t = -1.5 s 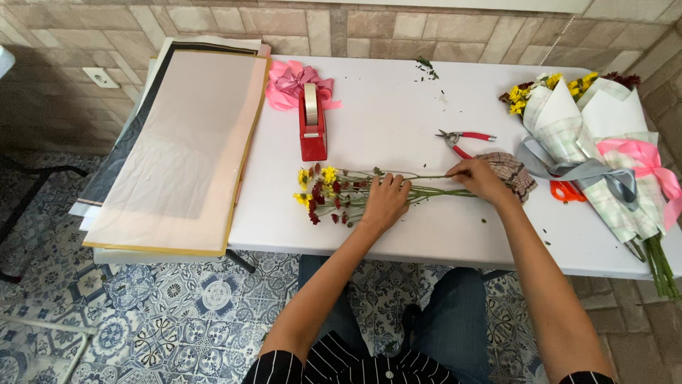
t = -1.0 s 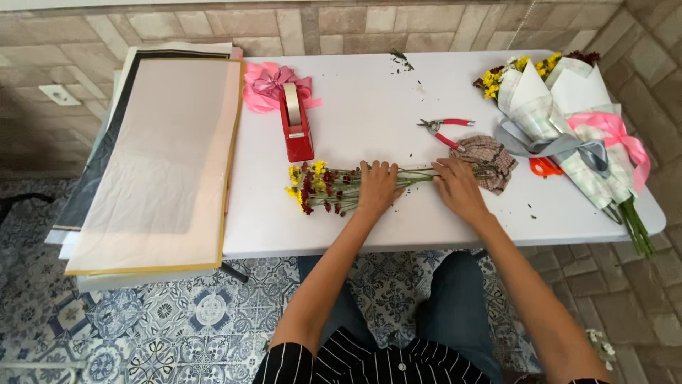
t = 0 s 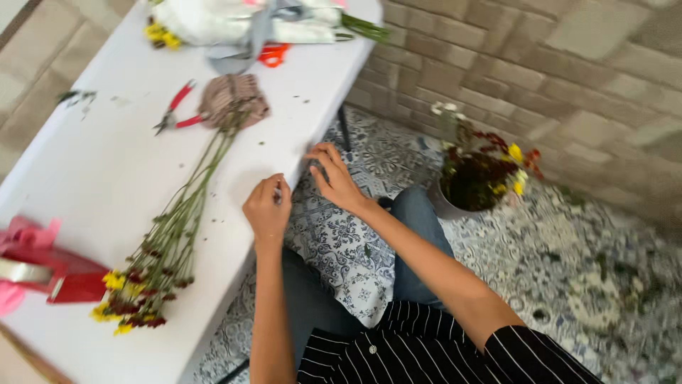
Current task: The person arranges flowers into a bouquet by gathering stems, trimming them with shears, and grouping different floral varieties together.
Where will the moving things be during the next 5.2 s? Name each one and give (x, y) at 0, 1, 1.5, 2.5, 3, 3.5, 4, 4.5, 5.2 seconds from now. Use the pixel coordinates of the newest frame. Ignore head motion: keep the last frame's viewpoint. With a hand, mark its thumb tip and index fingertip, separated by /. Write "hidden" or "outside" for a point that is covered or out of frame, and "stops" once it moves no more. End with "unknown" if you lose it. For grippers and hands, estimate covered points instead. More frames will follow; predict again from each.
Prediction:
white flower stem with green centers: hidden hidden (514, 185) (494, 189) (505, 181) (508, 152) (450, 134) (332, 167) (236, 251)
left hand: (281, 179)/(281, 177) (465, 205)/(468, 202) (472, 200)/(477, 185) (479, 186)/(481, 185) (489, 174)/(490, 175) (498, 155)/(497, 155) (450, 150)/(446, 140) (350, 171)/(339, 158) (244, 240)/(238, 238)
right hand: (313, 164)/(302, 156) (489, 210)/(490, 205) (474, 208)/(478, 199) (482, 193)/(485, 186) (490, 178)/(493, 177) (503, 157)/(505, 157) (454, 149)/(455, 147) (355, 175)/(350, 175) (281, 215)/(274, 213)

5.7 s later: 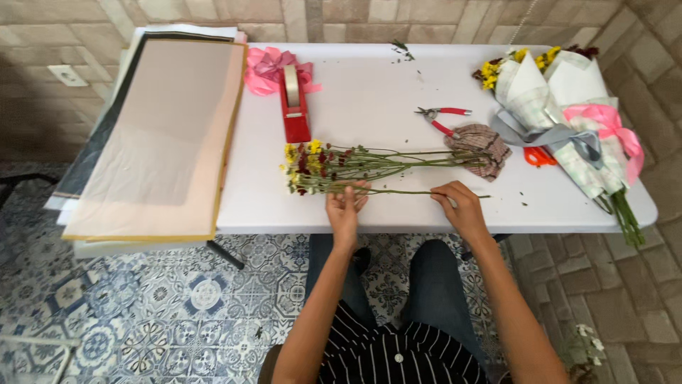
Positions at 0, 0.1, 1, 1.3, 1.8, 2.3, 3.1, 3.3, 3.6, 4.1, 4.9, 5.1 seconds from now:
brown checkered cloth: (478, 150) (478, 150) (507, 139) (510, 143) (479, 168) (488, 168) (485, 169) (488, 168) (497, 170) (495, 166) (511, 162) (518, 170)
left hand: (349, 186)/(347, 182) (344, 186)/(341, 181) (349, 180)/(336, 173) (358, 178)/(352, 176) (361, 179)/(356, 178) (364, 179)/(358, 177) (367, 183)/(361, 179) (366, 182)/(361, 177) (367, 183)/(360, 178) (368, 184)/(361, 178) (362, 180)/(353, 176) (370, 175)/(361, 173)
right hand: (432, 192)/(430, 191) (436, 192)/(433, 190) (533, 119)/(533, 116) (539, 130)/(540, 124) (446, 197)/(444, 186) (478, 198)/(466, 182) (457, 199)/(443, 186) (466, 198)/(450, 185) (486, 200)/(473, 183) (470, 193)/(467, 172) (524, 187)/(521, 159) (468, 180)/(456, 161)

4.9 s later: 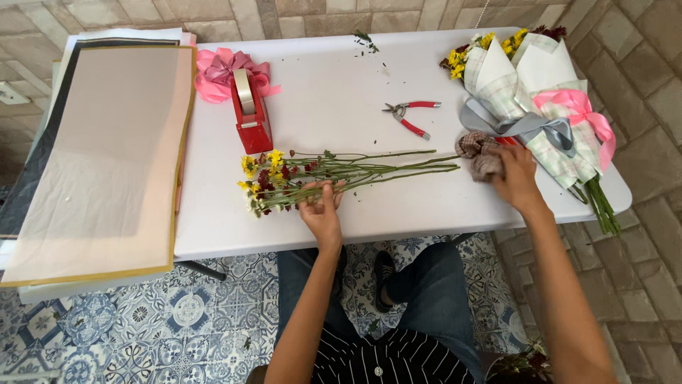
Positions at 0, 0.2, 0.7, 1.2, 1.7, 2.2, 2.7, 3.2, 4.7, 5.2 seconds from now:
brown checkered cloth: (481, 155) (488, 166) stops
spray of small dark red flowers: (346, 161) (346, 161) (348, 162) (363, 159) (366, 143) (347, 167) (349, 151) (355, 136) (354, 161) (354, 161)
white flower stem with green centers: (345, 186) (351, 183) (351, 188) (356, 189) (364, 182) (362, 179) (355, 172) (361, 170) hidden hidden
left hand: (327, 187)/(318, 184) (335, 181)/(326, 179) (338, 188)/(330, 188) (343, 195)/(337, 192) (355, 179)/(347, 175) (355, 185)/(342, 173) (366, 181)/(357, 174) (363, 186)/(365, 183) (437, 210)/(438, 208) (495, 306)/(500, 310)
right hand: (496, 178)/(491, 149) (437, 178)/(423, 159) (371, 164)/(370, 161) (391, 146)/(390, 145) (401, 140)/(401, 137) (380, 166)/(376, 160) (391, 167)/(383, 145) (388, 156)/(383, 134) (429, 206)/(435, 187) (499, 308)/(510, 296)

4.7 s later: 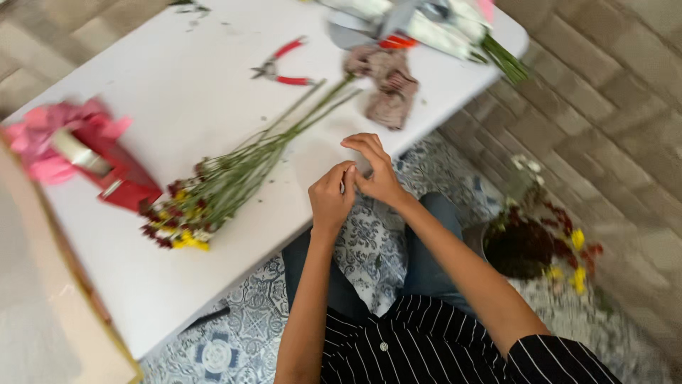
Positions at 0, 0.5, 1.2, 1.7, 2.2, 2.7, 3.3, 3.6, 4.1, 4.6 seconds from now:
white flower stem: (522, 179) (522, 179) (522, 179) (522, 179) (522, 179) (495, 198) (496, 206) (509, 224) (529, 221) (548, 208)
stem of large maroon flowers: hidden hidden (526, 211) (509, 222) (519, 241) (541, 247) (531, 248) (532, 247) (540, 250) (542, 253)
left hand: (354, 165)/(355, 162) (453, 215)/(459, 214) (507, 251)/(513, 246) (494, 229)/(501, 213) (494, 232)/(504, 231) (499, 239)/(505, 230) (506, 223)/(502, 214) (508, 239)/(510, 232) (527, 234)/(516, 231) (545, 225)/(541, 222)
right hand: (347, 163)/(339, 142) (458, 213)/(461, 198) (522, 250)/(527, 247) (504, 229)/(511, 226) (510, 234)/(511, 237) (530, 242)/(531, 243) (518, 243)/(521, 242) (520, 240)/(523, 242) (528, 248)/(529, 245) (529, 249)/(532, 246)

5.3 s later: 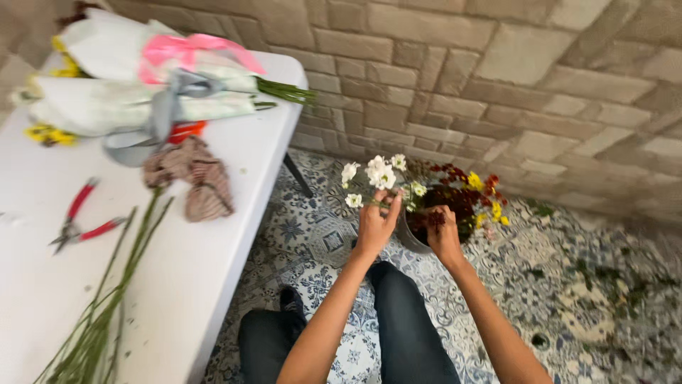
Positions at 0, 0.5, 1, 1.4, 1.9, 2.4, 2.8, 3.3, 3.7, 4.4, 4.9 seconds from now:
white flower stem: (375, 190) (271, 245) (188, 311) (141, 358) outside (118, 376) outside outside outside outside outside
stem of large maroon flowers: (429, 220) (334, 238) (188, 325) (124, 342) (119, 333) (143, 305) (135, 316) (140, 279) (141, 281) (165, 304) (93, 381)
left hand: (402, 199)/(397, 196) (295, 250)/(293, 240) (204, 313)/(196, 300) outside/(121, 370) outside outside outside outside outside outside outside
right hand: (427, 218)/(427, 222) (342, 239)/(333, 249) (193, 313)/(195, 327) outside outside (138, 302)/(112, 311) (173, 262)/(157, 262) (158, 223)/(161, 225) (158, 222)/(149, 230) (152, 241)/(137, 262) (116, 301)/(101, 324)

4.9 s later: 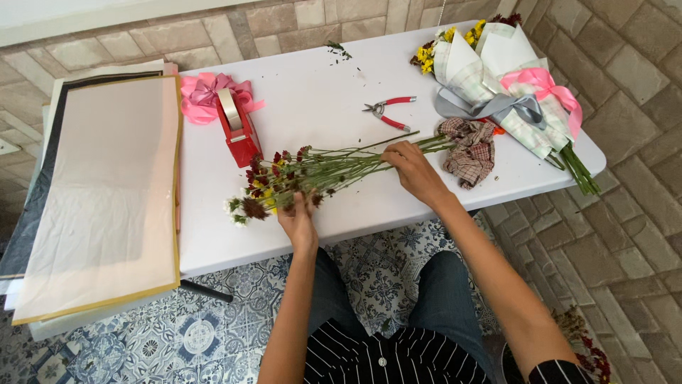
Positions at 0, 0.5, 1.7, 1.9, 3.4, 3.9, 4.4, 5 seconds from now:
brown checkered cloth: (468, 149) (468, 149) (488, 138) (462, 147) (462, 146) (471, 147) (480, 148) (480, 148)
white flower stem: (320, 189) (331, 195) (331, 205) (329, 204) (326, 202) stops
stem of large maroon flowers: (346, 177) (346, 190) (354, 197) (351, 196) (344, 202) (345, 201) (343, 207) (349, 201)
left hand: (298, 186)/(291, 185) (340, 217)/(337, 236) (393, 189)/(383, 186) (392, 192)/(381, 193) (388, 190)/(379, 190) (382, 192)/(376, 190) (375, 190)/(376, 188) (384, 183)/(381, 184)
right hand: (393, 160)/(381, 161) (381, 174)/(372, 167) (510, 152)/(516, 137) (436, 181)/(433, 161) (456, 177)/(441, 166) (483, 171)/(481, 156) (438, 175)/(436, 176) (399, 138)/(392, 101)

